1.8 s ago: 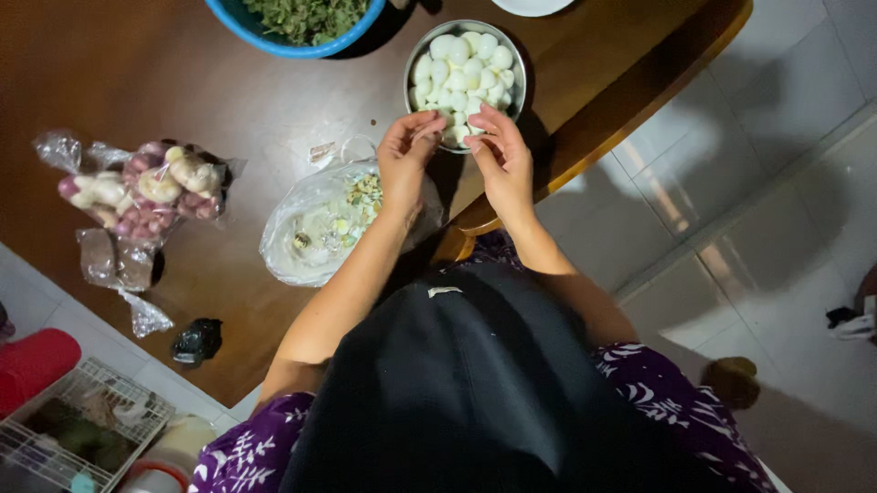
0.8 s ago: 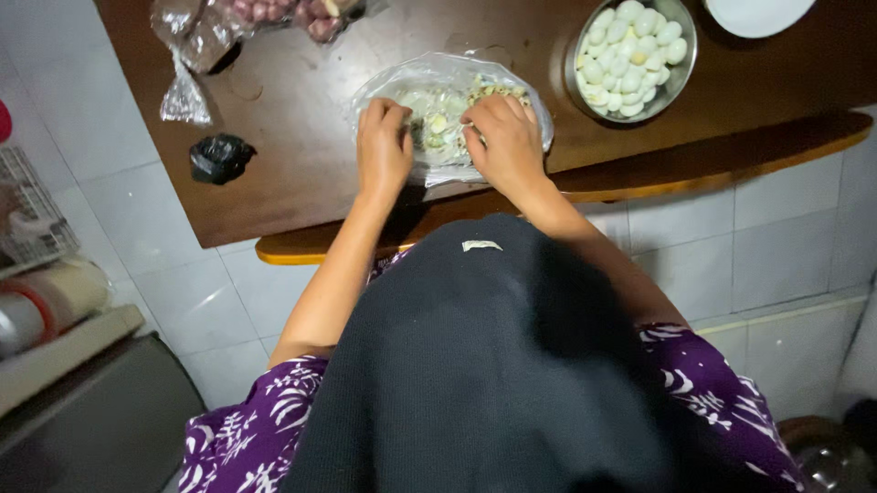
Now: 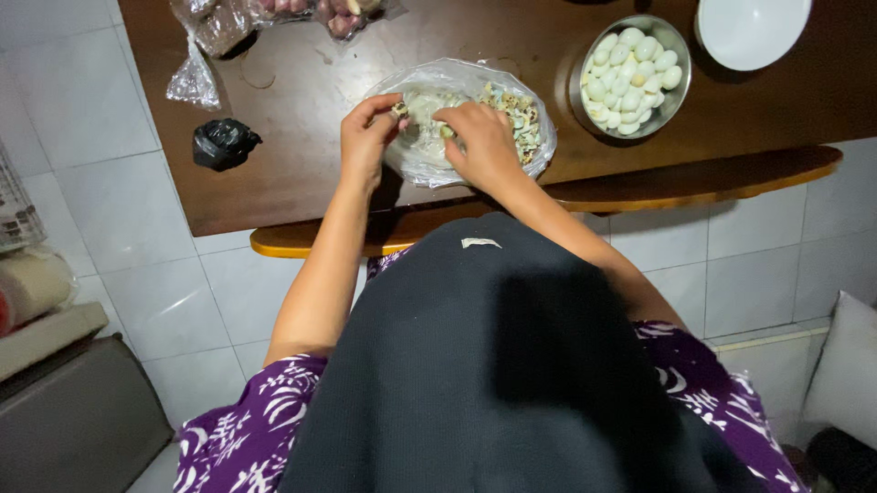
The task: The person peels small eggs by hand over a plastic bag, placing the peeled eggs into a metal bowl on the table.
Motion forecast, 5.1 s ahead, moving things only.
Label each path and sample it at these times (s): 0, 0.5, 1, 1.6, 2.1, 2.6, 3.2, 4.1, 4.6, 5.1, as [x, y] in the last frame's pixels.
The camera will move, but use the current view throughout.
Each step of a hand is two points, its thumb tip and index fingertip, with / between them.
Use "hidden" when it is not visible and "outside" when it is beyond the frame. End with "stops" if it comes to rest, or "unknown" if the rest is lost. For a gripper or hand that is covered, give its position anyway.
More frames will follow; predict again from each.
dark-speckled quail egg: [399, 110] [462, 114] [479, 127] [481, 128] [479, 122] [478, 118] [480, 128] [442, 116] [478, 134] [485, 138]
olive-green quail egg: [447, 131] [536, 121] [518, 128] [498, 124] [544, 129] [531, 126] [493, 126] hidden hidden hidden
left hand: [397, 114]/[398, 98] [451, 121]/[464, 112] [473, 135]/[489, 117] [478, 145]/[486, 130] [474, 140]/[483, 110] [469, 129]/[483, 109] [477, 139]/[484, 121] [441, 132]/[433, 112] [491, 156]/[479, 142] [499, 158]/[491, 147]
right hand: [449, 143]/[440, 120] [545, 142]/[570, 121] [535, 153]/[555, 139] [509, 146]/[523, 126] [554, 159]/[581, 141] [541, 152]/[564, 135] [503, 150]/[516, 126] [472, 126]/[470, 117] [509, 149]/[513, 144] [516, 148]/[526, 145]

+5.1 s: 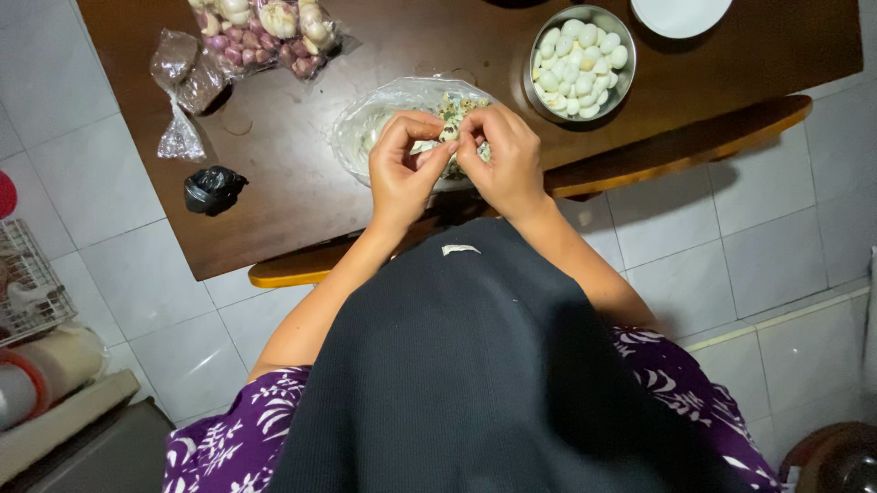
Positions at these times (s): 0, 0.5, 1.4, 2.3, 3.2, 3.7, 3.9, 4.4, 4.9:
left hand: [451, 146]/[440, 136] [445, 137]/[443, 121] [451, 139]/[438, 131] [450, 139]/[451, 122] [455, 139]/[453, 134] [457, 142]/[453, 136] [450, 139]/[450, 128] [452, 142]/[447, 126] [439, 142]/[443, 128]
right hand: [461, 132]/[469, 127] [475, 121]/[478, 120] [467, 132]/[472, 130] [469, 130]/[469, 121] [470, 134]/[465, 124] [473, 132]/[471, 128] [476, 127]/[472, 123] stops

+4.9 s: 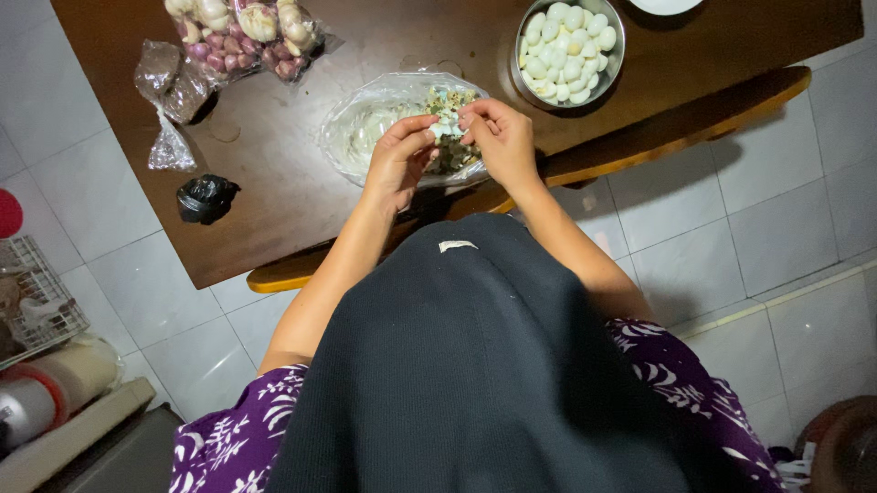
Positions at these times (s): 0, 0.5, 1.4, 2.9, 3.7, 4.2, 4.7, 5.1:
dark-speckled quail egg: [441, 129] [437, 128] [438, 125] [439, 131] [423, 127] [489, 119] hidden hidden
left hand: [429, 135]/[432, 120] [436, 136]/[424, 125] [441, 135]/[435, 113] [441, 140]/[430, 122] [415, 128]/[416, 120] [479, 119]/[473, 114] [574, 63]/[580, 48] [541, 82]/[545, 76]
right hand: [468, 114]/[459, 111] [448, 135]/[447, 123] [453, 129]/[454, 129] [458, 127]/[458, 122] [451, 126]/[451, 119] [491, 128]/[497, 105] [594, 74]/[623, 39] [570, 90]/[591, 58]

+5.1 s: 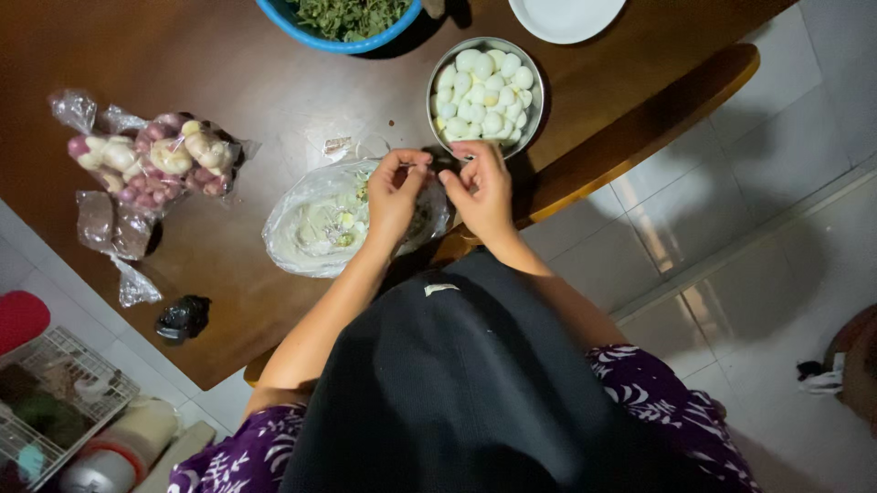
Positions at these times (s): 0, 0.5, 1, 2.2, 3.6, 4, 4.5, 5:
olive-green quail egg: [345, 237] [345, 237] [345, 237] [346, 200] hidden hidden hidden hidden
clear plastic bag with eggshells: [349, 216] [349, 216] [349, 216] [349, 216] [353, 187] [364, 177] [360, 194] [371, 194]
left hand: [423, 167]/[426, 160] [329, 224]/[326, 220] [318, 240]/[308, 230] [330, 226]/[325, 209] [339, 214]/[343, 208] [338, 226]/[345, 215] [330, 170]/[331, 163] [348, 183]/[341, 171]
right hand: [448, 175]/[456, 147] [341, 235]/[326, 225] [313, 244]/[310, 239] [339, 222]/[331, 209] [360, 230]/[346, 221] [385, 227]/[375, 215] [371, 207]/[362, 193] [376, 201]/[350, 178]

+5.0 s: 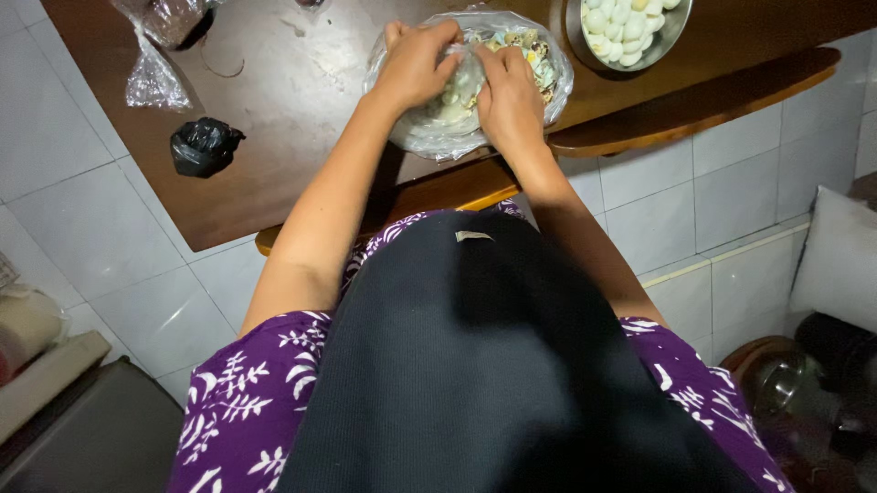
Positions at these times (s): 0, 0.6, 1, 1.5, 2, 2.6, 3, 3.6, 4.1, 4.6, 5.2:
olive-green quail egg: hidden hidden hidden hidden [470, 40] hidden hidden [464, 57] [490, 76] [488, 65] [470, 80]
clear plastic bag with eggshells: [470, 85] [468, 83] [467, 88] [469, 83] [468, 61] [459, 62] [461, 62] [466, 81] stops
left hand: [457, 59]/[455, 43] [425, 105]/[444, 100] [444, 79]/[447, 63] [423, 120]/[445, 97] [418, 133]/[429, 99] [416, 123]/[424, 107] [412, 123]/[423, 107] [451, 74]/[450, 50] [486, 90]/[489, 67] [482, 84]/[483, 52] [473, 96]/[469, 74]
right hand: [488, 88]/[476, 49] [491, 99]/[481, 93] [495, 95]/[490, 76] [491, 101]/[476, 82] [473, 52]/[473, 24] [432, 47]/[424, 35] [429, 53]/[427, 35] [475, 70]/[477, 48] [504, 88]/[512, 66] [506, 88]/[512, 59] [498, 88]/[501, 79]

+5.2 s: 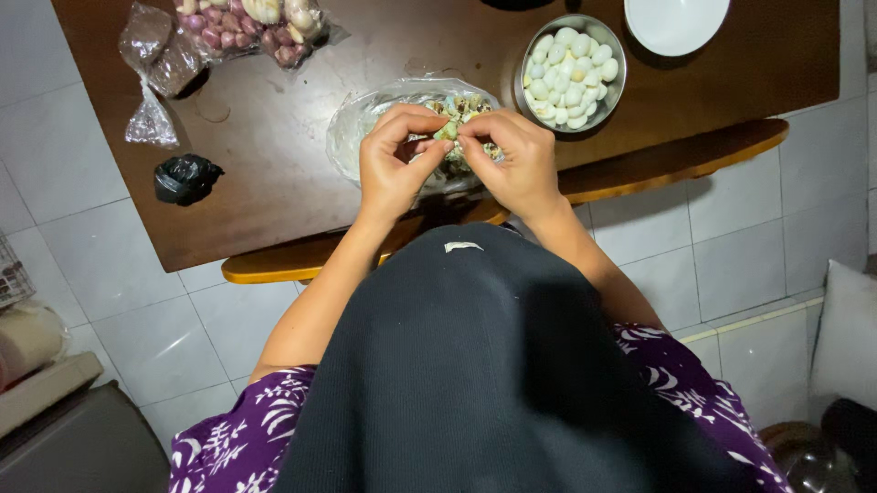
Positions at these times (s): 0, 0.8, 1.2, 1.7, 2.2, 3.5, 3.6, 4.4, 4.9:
left hand: [447, 144]/[444, 127] [443, 142]/[440, 120] [436, 138]/[429, 116] [455, 144]/[440, 132] [457, 147]/[440, 136] [450, 140]/[435, 123] [452, 143]/[436, 125] [456, 143]/[443, 125] [450, 144]/[450, 122]

